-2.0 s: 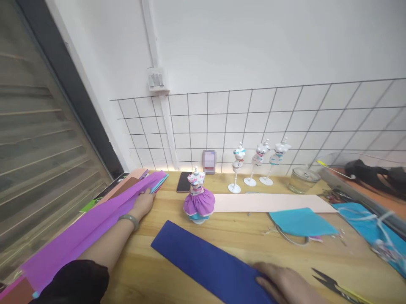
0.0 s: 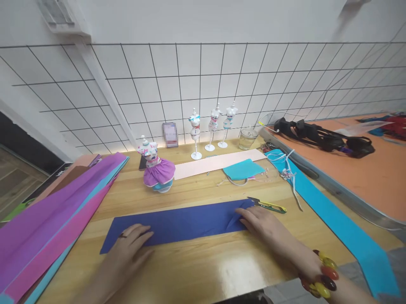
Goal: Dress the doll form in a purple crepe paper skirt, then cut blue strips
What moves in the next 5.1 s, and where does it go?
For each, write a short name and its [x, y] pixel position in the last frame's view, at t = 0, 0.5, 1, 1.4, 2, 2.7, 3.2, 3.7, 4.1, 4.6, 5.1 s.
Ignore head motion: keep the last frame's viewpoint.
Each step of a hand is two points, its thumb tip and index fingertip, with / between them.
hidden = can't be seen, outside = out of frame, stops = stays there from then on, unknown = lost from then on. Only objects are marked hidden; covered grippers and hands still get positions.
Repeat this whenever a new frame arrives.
dark blue crepe paper strip: [184, 223] [187, 225] [194, 226] [189, 224] [189, 223] [190, 223] [189, 221] [189, 222] [188, 220] [191, 222] [194, 222]
left hand: [151, 249]/[154, 235] [195, 244]/[196, 230] [127, 231]/[135, 230] [122, 220]/[125, 222] [122, 213]/[125, 215] [123, 213]/[125, 215] [124, 212]/[122, 206] [123, 212]/[118, 203] [123, 212]/[118, 204] [174, 229]/[170, 209] [155, 237]/[145, 217]
right hand: [246, 220]/[236, 214] [236, 221]/[237, 223] [249, 210]/[250, 212] [250, 204]/[246, 201] [248, 201]/[244, 194] [250, 203]/[238, 190] [246, 197]/[241, 187] [247, 198]/[241, 188] [197, 235]/[193, 215] [206, 240]/[200, 217] [207, 239]/[201, 217]

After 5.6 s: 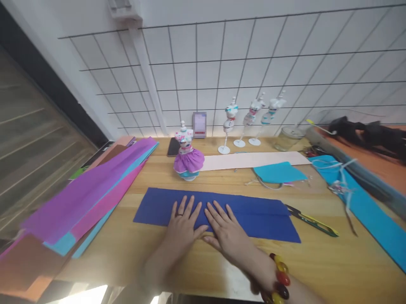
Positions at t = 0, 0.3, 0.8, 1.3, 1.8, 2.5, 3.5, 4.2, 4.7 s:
dark blue crepe paper strip: [213, 213] [212, 212] [213, 211] [210, 211] [213, 215] [213, 216] [215, 221] [214, 215] [213, 214]
left hand: [204, 226]/[202, 204] [201, 224]/[200, 204] [201, 224]/[199, 204] [201, 223]/[200, 204] [191, 219]/[188, 199] [164, 194]/[165, 189] [155, 198]/[154, 195] [166, 214]/[168, 198] [169, 218]/[173, 203]
right hand: [207, 236]/[204, 210] [250, 233]/[251, 209] [241, 226]/[242, 202] [258, 221]/[265, 200] [263, 218]/[261, 202] [263, 205]/[263, 208] [269, 211]/[270, 214] [282, 229]/[272, 223] [279, 211]/[276, 214]

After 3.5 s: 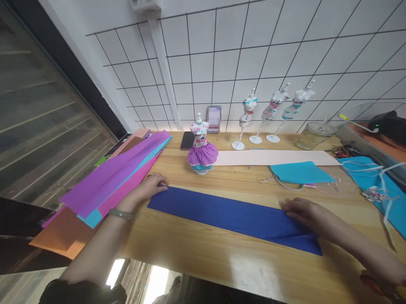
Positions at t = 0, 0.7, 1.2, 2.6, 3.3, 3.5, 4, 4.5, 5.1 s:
dark blue crepe paper strip: [226, 215] [226, 209] [225, 208] [222, 206] [224, 205] [225, 194] [234, 192] [236, 184] [240, 187]
left hand: [168, 187]/[168, 185] [179, 203]/[181, 189] [182, 207]/[186, 194] [173, 190]/[170, 191] [193, 256]/[202, 241] [209, 266]/[214, 242] [248, 224]/[249, 216] [246, 213]/[244, 216] [233, 223]/[241, 216]
right hand: [285, 211]/[287, 215] [300, 231]/[289, 223] [298, 212]/[293, 215] [290, 204]/[286, 202] [271, 148]/[259, 144] [236, 138]/[233, 137] [223, 135]/[216, 125] [261, 236]/[249, 216] [350, 246]/[336, 223]

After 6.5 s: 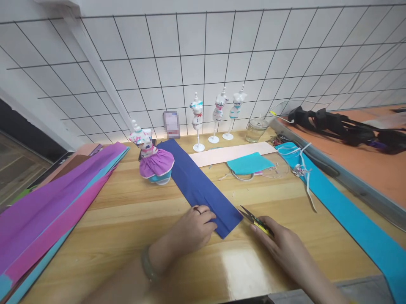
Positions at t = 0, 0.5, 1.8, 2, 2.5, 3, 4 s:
dark blue crepe paper strip: [197, 184] [197, 184] [197, 185] [202, 185] [201, 186] [203, 186] [205, 189]
yellow and black thread snips: [257, 222] [250, 235] [225, 187] [231, 186] [245, 227] [239, 227] [232, 190]
left hand: [210, 230]/[215, 231] [211, 224]/[215, 227] [204, 222]/[211, 226] [207, 225]/[213, 229] [211, 230]/[218, 234] [197, 208]/[199, 209] [214, 215]/[218, 209]
right hand: [252, 225]/[253, 227] [249, 244]/[253, 245] [223, 189]/[220, 187] [229, 187]/[226, 186] [241, 232]/[238, 246] [238, 234]/[226, 234] [230, 195]/[230, 194]

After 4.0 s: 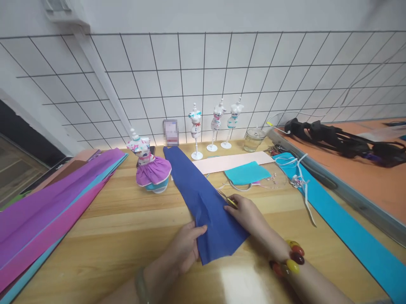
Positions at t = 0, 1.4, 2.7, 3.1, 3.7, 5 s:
dark blue crepe paper strip: [202, 198] [209, 183] [206, 195] [209, 196] [203, 198] [231, 206]
yellow and black thread snips: [229, 201] [251, 248] hidden [267, 267] [234, 195] [267, 199]
left hand: [210, 227]/[214, 221] [215, 204]/[216, 199] [231, 238]/[233, 229] [229, 238]/[231, 231] [233, 249]/[234, 237] [229, 245]/[225, 217]
right hand: [228, 206]/[228, 204] [247, 230]/[238, 249] unknown

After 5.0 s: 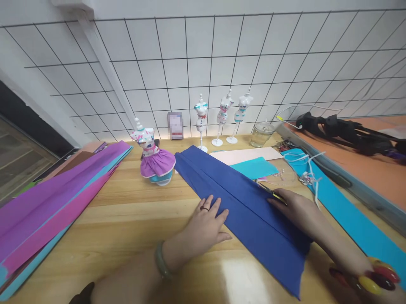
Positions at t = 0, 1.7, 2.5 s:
dark blue crepe paper strip: [236, 201] [201, 224] [190, 221]
yellow and black thread snips: [274, 195] [278, 193] [263, 178]
left hand: [233, 238]/[230, 211] [134, 222]/[139, 219] [152, 224]/[156, 206]
right hand: [271, 200]/[273, 199] [275, 198]/[272, 197] [263, 185]/[261, 181]

